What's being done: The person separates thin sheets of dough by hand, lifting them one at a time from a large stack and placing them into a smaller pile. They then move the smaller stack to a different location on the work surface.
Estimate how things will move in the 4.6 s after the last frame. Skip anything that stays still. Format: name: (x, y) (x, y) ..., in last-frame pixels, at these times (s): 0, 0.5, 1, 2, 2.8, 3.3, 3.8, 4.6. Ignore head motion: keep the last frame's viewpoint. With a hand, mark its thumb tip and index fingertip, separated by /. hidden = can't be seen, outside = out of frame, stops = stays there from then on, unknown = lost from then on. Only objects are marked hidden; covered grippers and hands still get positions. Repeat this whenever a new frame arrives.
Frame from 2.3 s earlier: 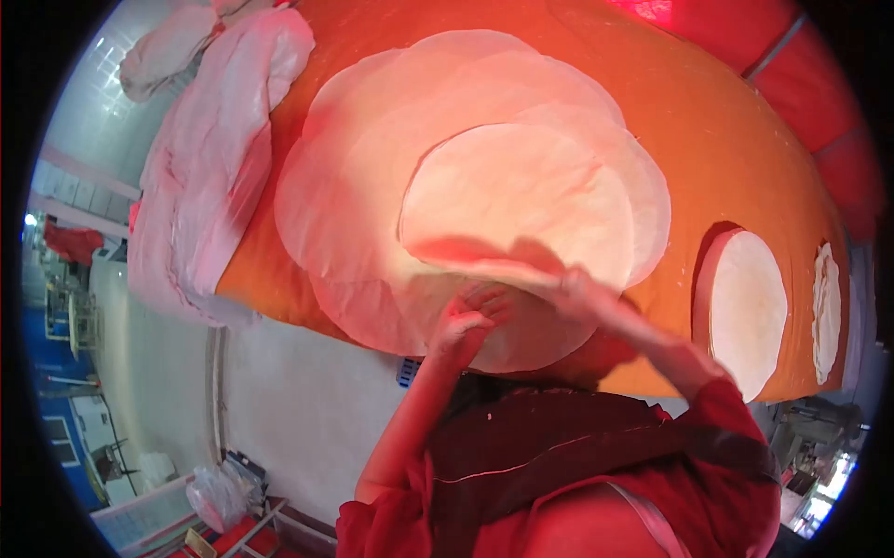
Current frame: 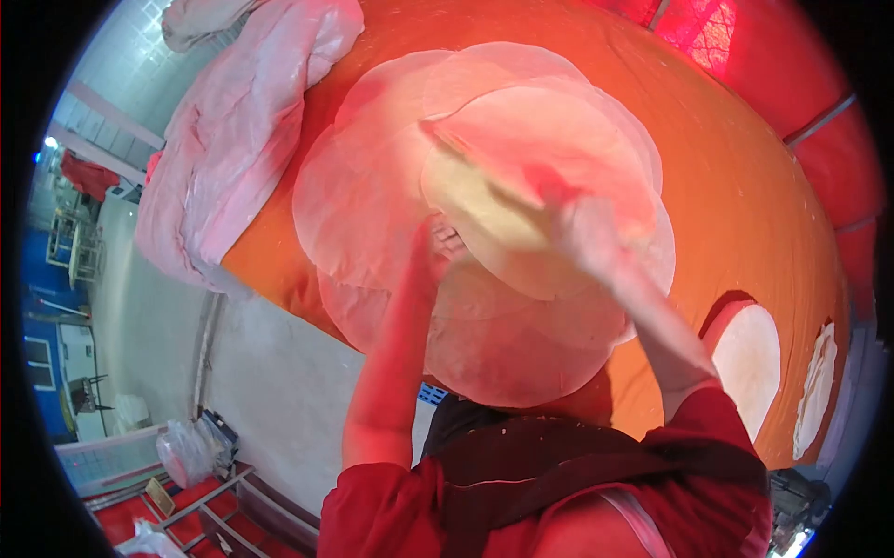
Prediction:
small stack of round dough sheets: (538, 174) (551, 138) (604, 192) (541, 278) (530, 272) (519, 273) (511, 271) (517, 276)
left hand: (437, 213)/(446, 221) (443, 215)/(489, 212) (429, 253)/(449, 249) (421, 288)/(419, 260) (427, 292)/(410, 270) (418, 310)/(420, 278) (431, 324)/(438, 295) (440, 319)/(442, 285)
right hand: (549, 219)/(542, 202) (585, 206)/(581, 195) (706, 254)/(694, 233) (645, 300)/(649, 299) (635, 248)/(642, 243) (622, 252)/(639, 229) (479, 339)/(497, 284) (462, 340)/(471, 321)

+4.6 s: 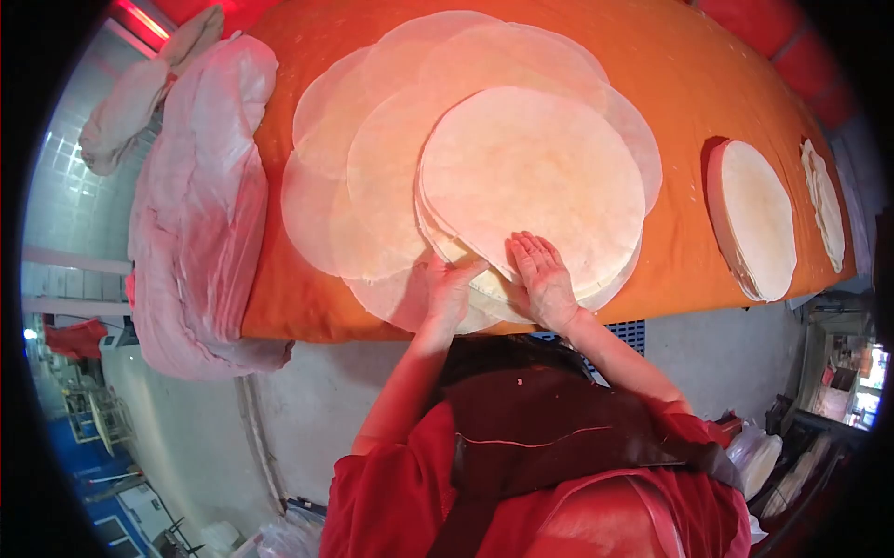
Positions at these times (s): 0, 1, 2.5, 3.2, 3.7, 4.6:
small stack of round dough sheets: (532, 188) (534, 195) (505, 223) (667, 195) (761, 222) (757, 197)
left hand: (483, 264)/(469, 233) (467, 275)/(469, 250) (406, 248)/(407, 232) (651, 103)/(635, 87) (736, 214)/(731, 200) (839, 340)/(836, 346)
right hand: (513, 271)/(514, 247) (554, 244)/(547, 219) (617, 263)/(591, 254) (752, 211)/(745, 197) (792, 254)/(791, 246) (743, 179)/(735, 168)

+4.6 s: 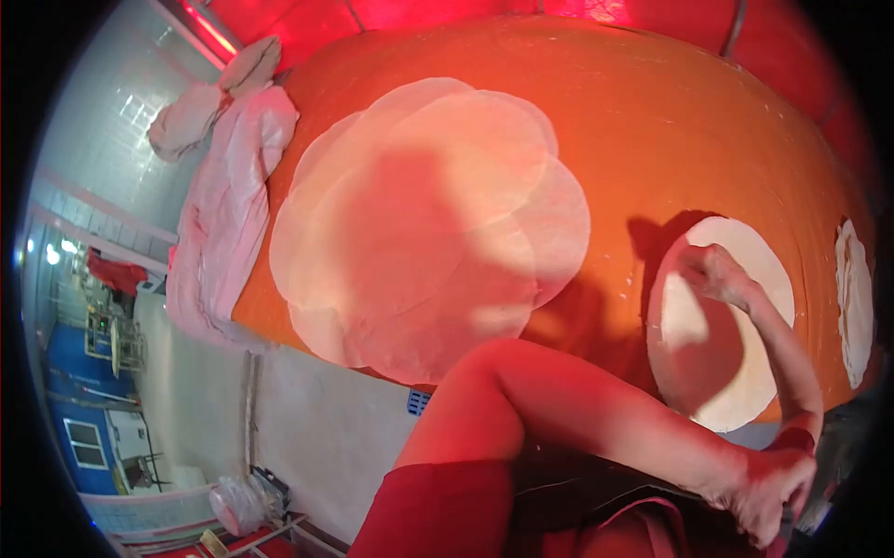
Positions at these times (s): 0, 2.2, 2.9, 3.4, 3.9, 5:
small stack of round dough sheets: hidden (341, 100) (362, 111) (403, 111) (393, 44) (328, 131)
left hand: (758, 524)/(751, 529) (319, 263)/(324, 258) (354, 179)/(351, 178) (375, 177)/(370, 173) (368, 174)/(367, 177) (299, 221)/(304, 222)
right hand: (696, 276)/(689, 261) (353, 61)/(354, 53) (391, 99)/(384, 93) (410, 144)/(404, 140) (378, 7)/(385, 7) (342, 165)/(334, 161)

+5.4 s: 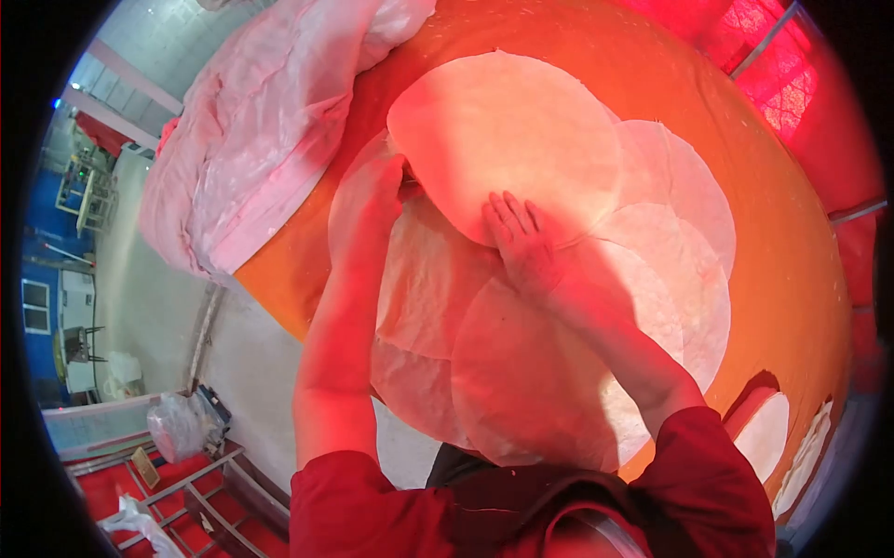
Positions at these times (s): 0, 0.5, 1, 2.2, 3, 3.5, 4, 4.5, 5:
small stack of round dough sheets: (506, 146) (513, 141) (531, 46) (808, 377) (666, 333) (638, 395) (770, 377) (623, 330) (611, 344)
left hand: (405, 164)/(412, 159) (427, 201)/(442, 201) (447, 356)/(420, 318) (521, 440)/(536, 405) (600, 377)/(609, 374) (559, 341)/(604, 353) (563, 340)/(573, 331) (509, 399)/(525, 386) (522, 402)/(535, 388)
right hand: (494, 237)/(490, 206) (504, 222)/(497, 195) (646, 91)/(617, 60) unknown

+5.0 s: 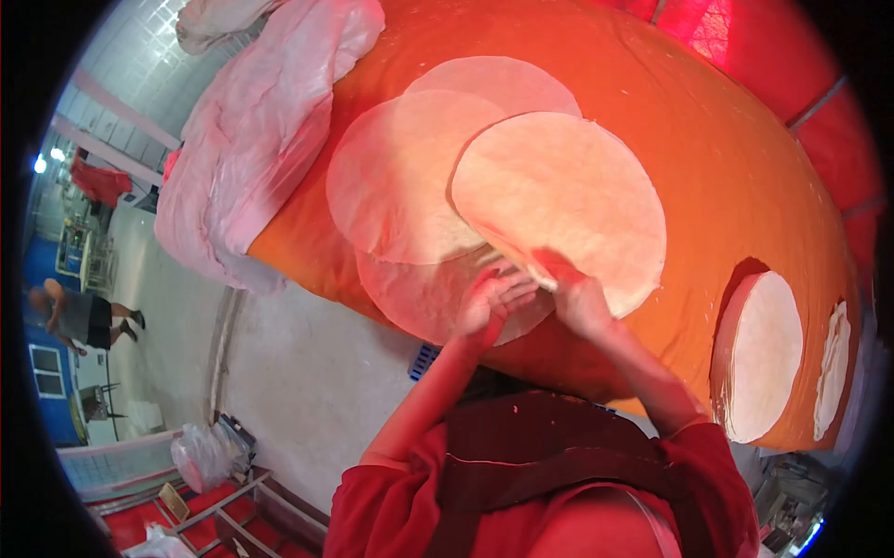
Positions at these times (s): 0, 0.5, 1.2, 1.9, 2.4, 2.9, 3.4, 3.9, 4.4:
small stack of round dough sheets: (562, 209) (615, 185) (642, 200) (572, 256) (576, 262) (570, 255) (574, 243) (574, 243) (571, 252)
left hand: (502, 278)/(511, 267) (460, 263)/(466, 246) (558, 295)/(514, 240) (486, 288)/(477, 272) (505, 273)/(499, 278) (507, 266)/(503, 268) (506, 252)/(503, 250) (509, 241)/(504, 239) (501, 250)/(502, 249)
right hand: (556, 283)/(554, 269) (720, 129)/(703, 120) (748, 82)/(722, 72) (632, 263)/(646, 236) (627, 266)/(644, 237) (614, 229)/(615, 199) (581, 226)/(571, 200) (566, 242)/(565, 212) (561, 249)/(562, 215)

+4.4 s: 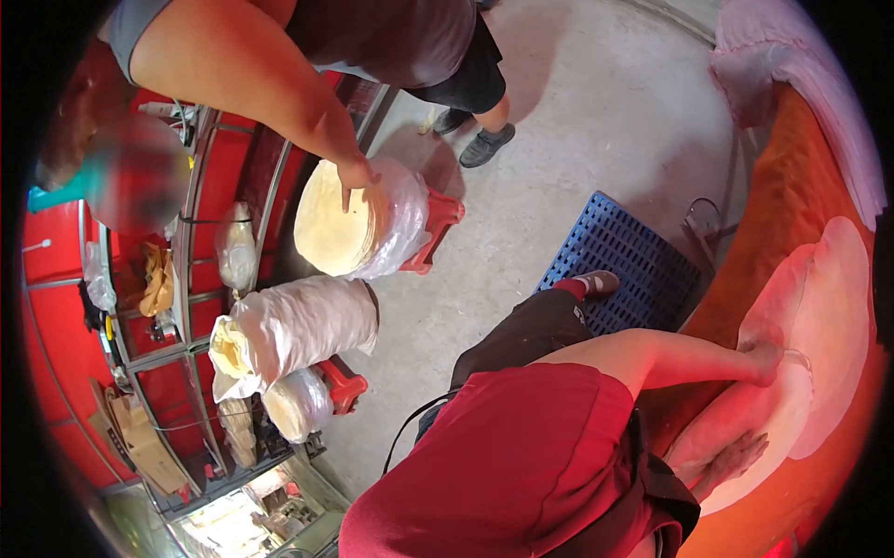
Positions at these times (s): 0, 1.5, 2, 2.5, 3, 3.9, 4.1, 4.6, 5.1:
small stack of round dough sheets: (743, 435) (742, 434) (741, 436) (741, 435) (743, 434) (748, 444) (747, 442) (750, 451) (724, 462)
left hand: (765, 372)/(764, 372) (764, 373)/(763, 371) (765, 374)/(764, 373) (765, 376)/(763, 371) (764, 369)/(755, 372) (776, 376)/(784, 352) (773, 369)/(775, 349) (764, 387)/(765, 380) (755, 411)/(760, 400)
right hand: (753, 431)/(767, 432) (748, 431)/(766, 433) (751, 429)/(765, 435) (751, 430)/(765, 436) (749, 444)/(764, 447) (693, 507)/(692, 520) (689, 510)/(687, 524) (685, 516)/(695, 495) (664, 528)/(667, 522)

